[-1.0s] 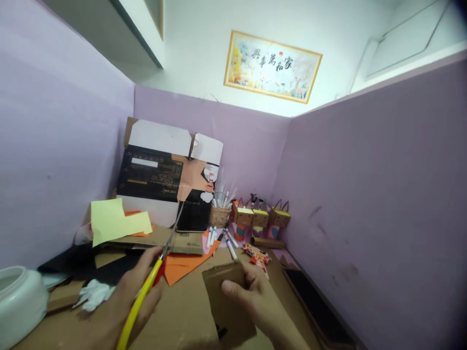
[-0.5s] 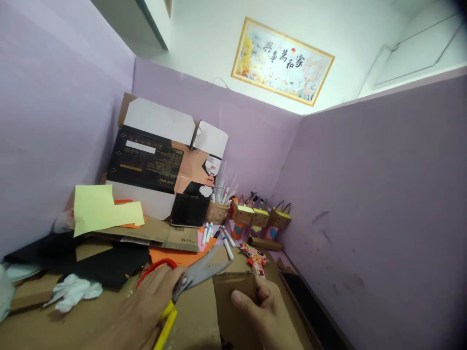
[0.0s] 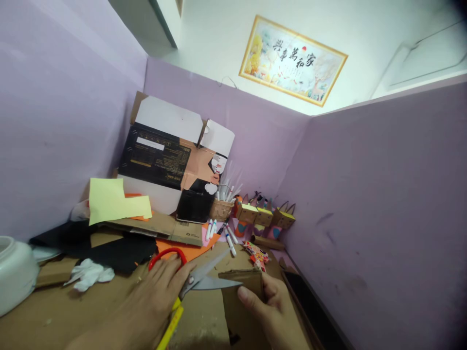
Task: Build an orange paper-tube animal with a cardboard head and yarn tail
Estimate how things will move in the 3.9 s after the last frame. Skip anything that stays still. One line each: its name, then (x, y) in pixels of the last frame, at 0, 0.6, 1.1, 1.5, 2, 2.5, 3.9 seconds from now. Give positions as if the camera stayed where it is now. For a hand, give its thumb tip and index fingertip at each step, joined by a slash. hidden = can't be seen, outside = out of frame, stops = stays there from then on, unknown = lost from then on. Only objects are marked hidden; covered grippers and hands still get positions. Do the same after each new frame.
red and yellow handled scissors: (185, 285) (187, 293) (187, 293) (186, 294) (187, 296) (188, 298) (163, 266)
small brown cardboard piece: (242, 307) (236, 313) (234, 315) (233, 317) (233, 317) (228, 325) (228, 306)
left hand: (156, 304)/(193, 270) (158, 311)/(196, 275) (158, 303)/(195, 279) (157, 304)/(194, 282) (161, 308)/(192, 280) (163, 305)/(193, 285) (154, 275)/(162, 271)
right hand: (238, 289)/(228, 276) (230, 293)/(222, 286) (228, 298)/(224, 300) (228, 299)/(222, 296) (227, 299)/(223, 299) (220, 306)/(218, 305) (228, 299)/(221, 285)

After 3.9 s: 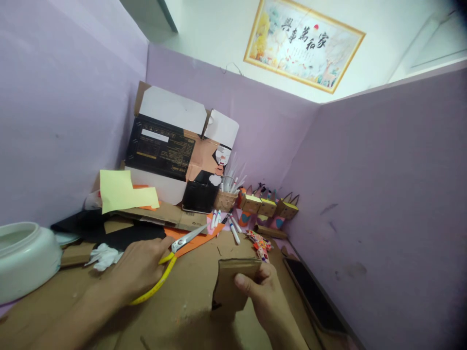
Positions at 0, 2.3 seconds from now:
red and yellow handled scissors: (173, 250) (165, 260)
large brown cardboard sheet: (201, 313) (241, 310)
left hand: (165, 258)/(172, 255) (188, 261)/(181, 252)
right hand: (234, 279)/(227, 267) (228, 295)/(221, 279)

